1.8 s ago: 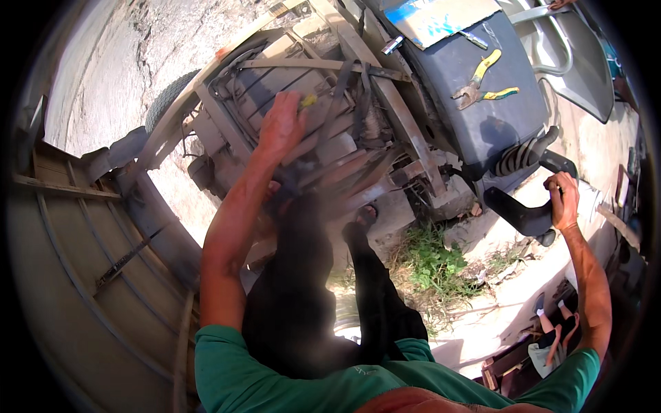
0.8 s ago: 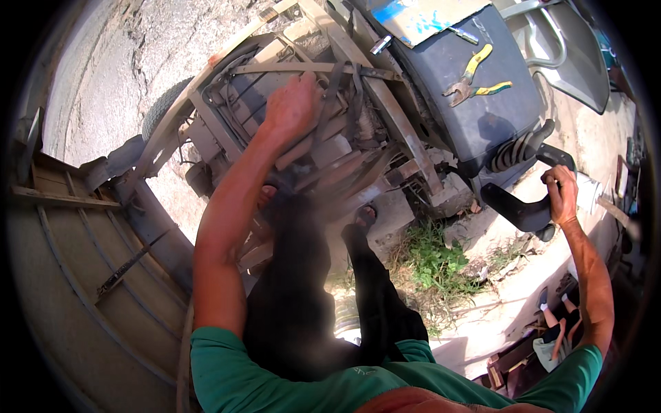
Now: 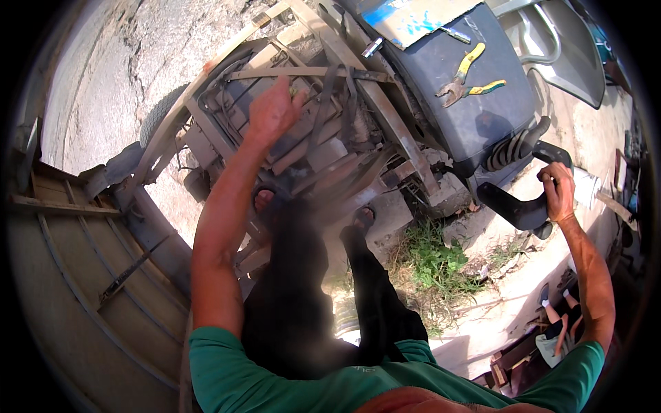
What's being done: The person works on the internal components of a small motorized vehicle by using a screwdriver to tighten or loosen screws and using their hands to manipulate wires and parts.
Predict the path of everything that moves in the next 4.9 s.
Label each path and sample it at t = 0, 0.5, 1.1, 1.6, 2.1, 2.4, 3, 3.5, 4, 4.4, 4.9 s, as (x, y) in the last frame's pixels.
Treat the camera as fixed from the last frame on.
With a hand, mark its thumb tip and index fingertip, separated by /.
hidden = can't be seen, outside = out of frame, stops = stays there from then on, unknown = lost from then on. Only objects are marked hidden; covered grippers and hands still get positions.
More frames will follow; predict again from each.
yellow-handled screwdriver: (295, 92) (297, 97) (291, 141) (301, 132) (309, 123) (309, 125) (297, 121) (295, 129) (294, 121) (292, 130) (294, 133)
left hand: (301, 99)/(289, 85) (300, 96)/(286, 87) (298, 111)/(295, 104) (316, 107)/(313, 99) (305, 94)/(309, 91) (311, 92)/(312, 88) (306, 89)/(302, 87) (299, 94)/(299, 95) (299, 91)/(301, 93) (299, 95)/(303, 99) (296, 98)/(300, 100)

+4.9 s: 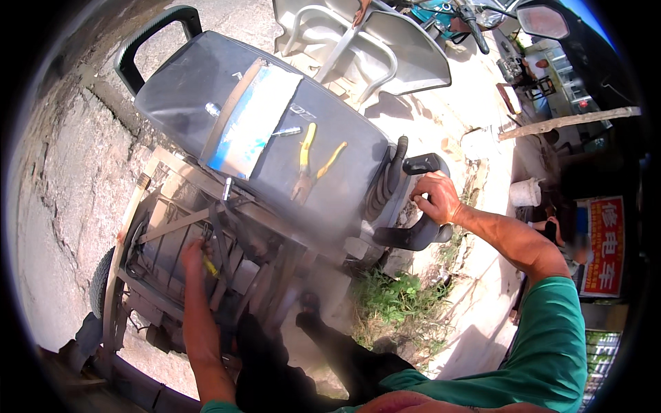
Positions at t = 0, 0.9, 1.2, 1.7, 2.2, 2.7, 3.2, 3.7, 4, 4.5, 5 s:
yellow-handled screwdriver: (212, 268) (236, 248) (250, 237) (189, 259) (195, 254) (199, 249) (192, 256) (190, 248) hidden hidden hidden
left hand: (200, 237)/(203, 238) (291, 162)/(280, 156) (256, 187)/(254, 181) (175, 232)/(175, 226) (182, 205)/(182, 206) (200, 242)/(192, 238) (186, 266)/(185, 262) (187, 255)/(184, 249) (191, 237)/(188, 236) (174, 241)/(167, 240) (187, 250)/(176, 244)

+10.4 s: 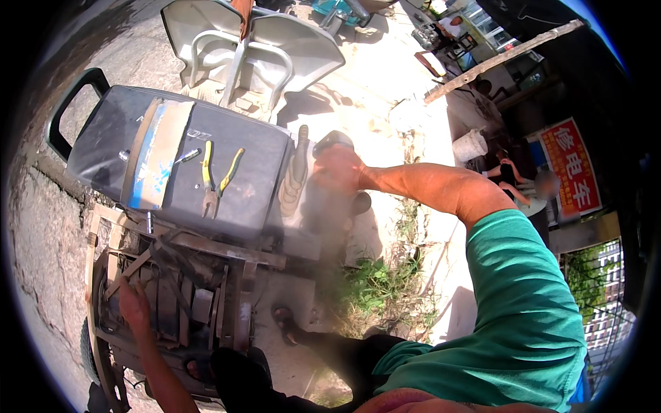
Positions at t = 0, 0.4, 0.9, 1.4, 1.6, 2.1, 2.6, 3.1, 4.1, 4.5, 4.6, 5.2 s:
yellow-handled screwdriver: hidden hidden (139, 279) (142, 291) (145, 288) (140, 291) (143, 294) (135, 315) (149, 227) (136, 340) (140, 348) (142, 348)
short battery jumper wire: hidden hidden hidden hidden hidden hidden hidden (152, 277) (195, 187) stops
left hand: (137, 284)/(127, 279) (136, 287)/(125, 282) (136, 275)/(123, 276) (140, 284)/(127, 283) (141, 285)/(128, 285) (137, 286)/(126, 285) (132, 295)/(131, 302) (118, 327)/(128, 323) (136, 248)/(136, 240) (131, 336)/(129, 342) (136, 343)/(132, 348) (138, 345)/(135, 350)

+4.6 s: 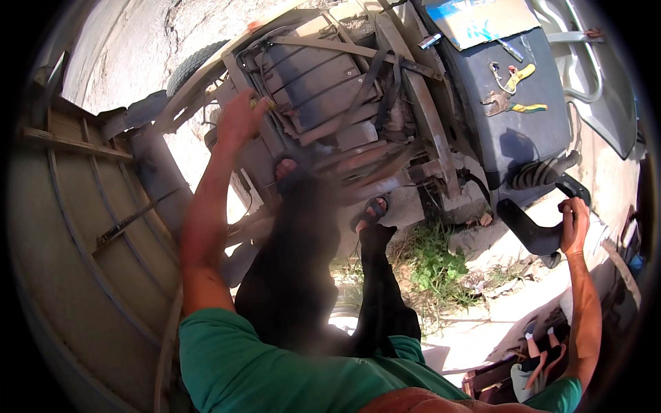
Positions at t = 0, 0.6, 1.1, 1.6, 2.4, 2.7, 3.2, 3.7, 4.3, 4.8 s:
yellow-handled screwdriver: (264, 104) (263, 106) (265, 107) (265, 110) (268, 107) (267, 106) (261, 109) (258, 117) (262, 109) (252, 106)
left hand: (268, 98)/(255, 97) (265, 101)/(253, 100) (267, 101)/(255, 103) (268, 108)/(256, 108) (267, 105)/(254, 99) (266, 100)/(254, 95) (256, 102)/(245, 102) (249, 110)/(245, 101) (255, 104)/(245, 95) (250, 102)/(238, 90)

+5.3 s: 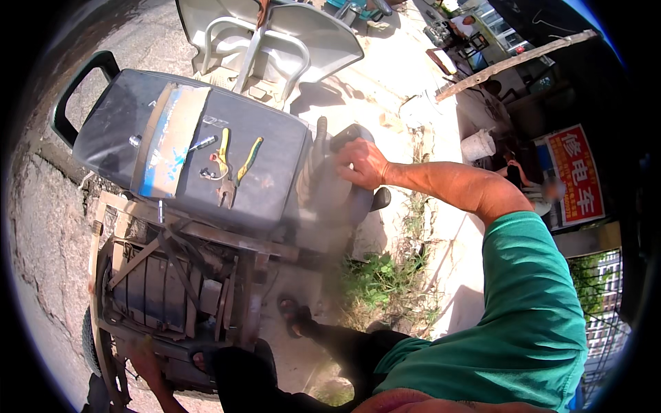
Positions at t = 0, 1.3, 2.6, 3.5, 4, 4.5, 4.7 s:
yellow-handled screwdriver: (148, 341) (146, 341) (149, 340) (158, 338) (151, 318) stops
left hand: (141, 342)/(130, 340) (142, 336)/(133, 339) (143, 338)/(129, 339) (167, 343)/(167, 341) (159, 322)/(154, 327) (155, 324)/(150, 325) (156, 325)/(147, 322)
right hand: (340, 171)/(341, 167) (346, 158)/(352, 159) (346, 159)/(352, 160) (347, 157)/(352, 158) (345, 167)/(348, 167) (342, 171)/(346, 169) (340, 170)/(344, 168)

